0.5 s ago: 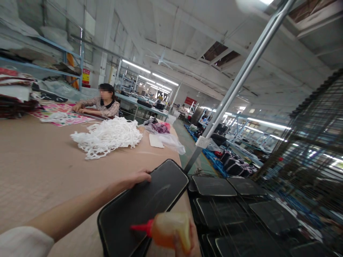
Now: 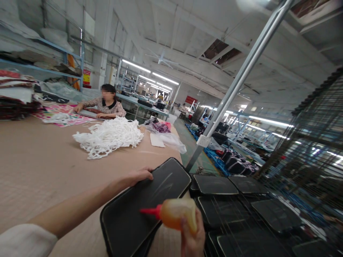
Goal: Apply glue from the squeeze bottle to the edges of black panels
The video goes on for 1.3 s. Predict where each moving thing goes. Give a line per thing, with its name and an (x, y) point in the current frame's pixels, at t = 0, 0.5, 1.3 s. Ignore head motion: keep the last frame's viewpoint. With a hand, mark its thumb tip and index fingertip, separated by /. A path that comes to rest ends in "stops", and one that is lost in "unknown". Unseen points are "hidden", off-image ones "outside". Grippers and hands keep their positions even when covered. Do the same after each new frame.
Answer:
yellow glue squeeze bottle with red nozzle: (177, 213) (171, 213) (198, 198)
right hand: (187, 214)/(195, 204) (184, 210)/(191, 201) (200, 202)/(207, 198)

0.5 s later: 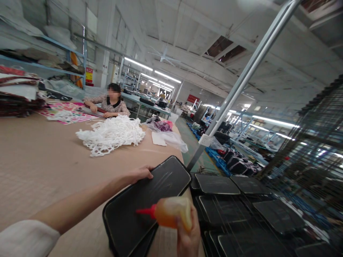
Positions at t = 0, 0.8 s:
yellow glue squeeze bottle with red nozzle: (173, 212) (200, 197)
right hand: (185, 210)/(193, 200) (202, 201)/(209, 198)

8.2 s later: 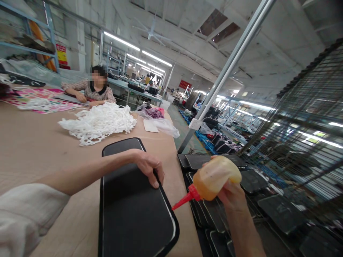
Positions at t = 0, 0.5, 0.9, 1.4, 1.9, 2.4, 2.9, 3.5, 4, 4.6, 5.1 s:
yellow glue squeeze bottle with red nozzle: (214, 178) (213, 182) (212, 181) (215, 181) (220, 184) (218, 189) (215, 193) (211, 197) (217, 202) (219, 199) (213, 193)
black rounded panel: (135, 207) (136, 212) (137, 210) (137, 200) (135, 192) (133, 191) (131, 191) (127, 188) (123, 184) (122, 194) (125, 195)
left hand: (158, 192)/(159, 194) (160, 200)/(161, 199) (159, 195)/(160, 196) (158, 184)/(159, 186) (155, 172)/(151, 174) (151, 170)/(146, 172) (149, 169)/(145, 172) (146, 168)/(143, 171) (145, 163)/(139, 166) (147, 161)/(147, 166) (147, 162)/(147, 167)
right hand: (225, 179)/(213, 157) (223, 183)/(211, 161) (222, 182)/(210, 159) (223, 180)/(217, 160) (226, 187)/(230, 174) (224, 192)/(230, 182) (220, 195)/(225, 185) (217, 201)/(222, 186) (213, 207)/(223, 201) (216, 201)/(227, 200) (210, 197)/(221, 191)

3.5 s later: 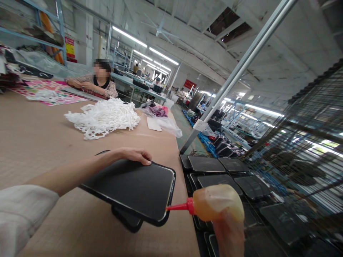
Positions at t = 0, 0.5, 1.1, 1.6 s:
yellow glue squeeze bottle with red nozzle: (217, 203) (223, 208) (224, 205) (217, 198)
black rounded panel: (131, 186) (127, 182) (125, 191) (128, 193)
left hand: (151, 167)/(147, 169) (150, 161)/(143, 164) stops
right hand: (224, 207)/(228, 191) (219, 213)/(229, 207) (221, 207)/(232, 206) (215, 202)/(226, 196)

